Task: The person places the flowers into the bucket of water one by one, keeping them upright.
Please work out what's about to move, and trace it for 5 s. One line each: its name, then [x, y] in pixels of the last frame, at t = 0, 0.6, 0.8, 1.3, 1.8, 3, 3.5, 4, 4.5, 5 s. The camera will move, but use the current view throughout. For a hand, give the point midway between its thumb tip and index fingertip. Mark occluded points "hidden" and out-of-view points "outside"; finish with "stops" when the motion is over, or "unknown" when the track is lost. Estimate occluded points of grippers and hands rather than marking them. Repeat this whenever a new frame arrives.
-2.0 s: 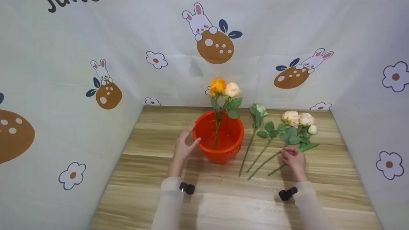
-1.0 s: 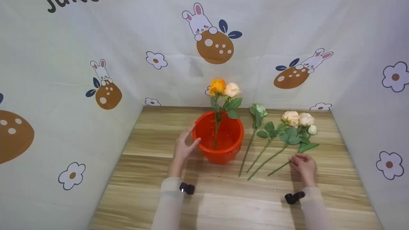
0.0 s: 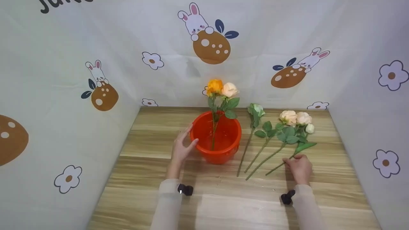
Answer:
white tulip with long green leaves: [297, 151] [294, 150] [296, 149] [297, 148] [296, 147] [301, 142] [300, 139] [297, 133] [287, 127] [280, 118]
right hand: [287, 161] [287, 162] [288, 162] [289, 160] [289, 158] [294, 151] [293, 148] [289, 142] [280, 136] [272, 131]

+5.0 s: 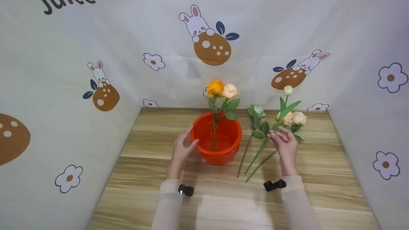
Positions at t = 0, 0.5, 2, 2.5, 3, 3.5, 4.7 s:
white tulip with long green leaves: [280, 119] [273, 114] [242, 104] [234, 108] [229, 110] [227, 113] [226, 116]
right hand: [272, 132] [266, 127] [233, 116] [222, 123] [219, 127] [217, 130] [224, 126]

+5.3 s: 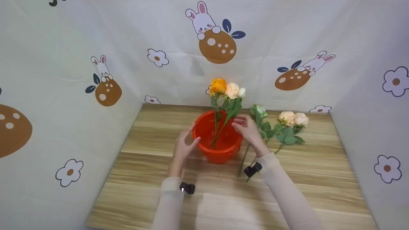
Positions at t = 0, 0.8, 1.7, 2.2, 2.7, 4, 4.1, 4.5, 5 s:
right hand: [233, 121] [243, 119] [254, 122] [261, 125] [270, 130] [284, 146] [283, 148] [280, 151] [274, 152]

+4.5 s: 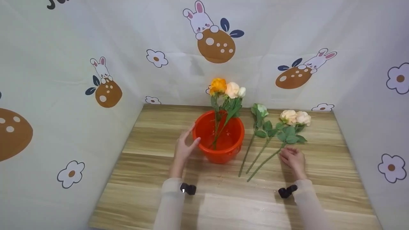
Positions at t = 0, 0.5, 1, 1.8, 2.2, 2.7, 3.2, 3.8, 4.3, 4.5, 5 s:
pale peach rose with long stem: [284, 144] [284, 144] [284, 144] [283, 144] [282, 143] [283, 141] [287, 138] [293, 132] [295, 126] [296, 123] [299, 112]
right hand: [281, 150] [276, 151] [276, 153] [277, 152] [277, 150] [279, 149] [283, 146] [287, 139] [289, 134] [289, 131] [291, 121]

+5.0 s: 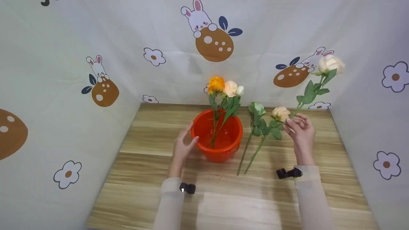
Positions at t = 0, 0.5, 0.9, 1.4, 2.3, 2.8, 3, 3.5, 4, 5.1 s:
pale peach rose with long stem: [297, 111] [297, 100] [293, 94] [280, 94] [257, 103] [250, 108] [247, 110] [247, 112] [249, 113] [240, 109]
right hand: [289, 119] [288, 110] [283, 104] [270, 104] [248, 115] [239, 121] [237, 122] [231, 125] [233, 123] [235, 121]

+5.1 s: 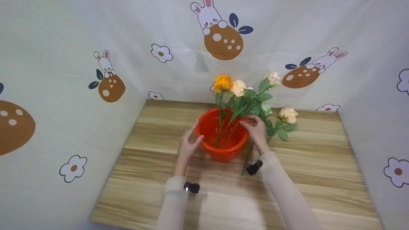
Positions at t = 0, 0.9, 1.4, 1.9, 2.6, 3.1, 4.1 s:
right hand: [241, 121] [254, 121] [258, 123] [261, 125] [265, 134] [268, 140] [263, 145]

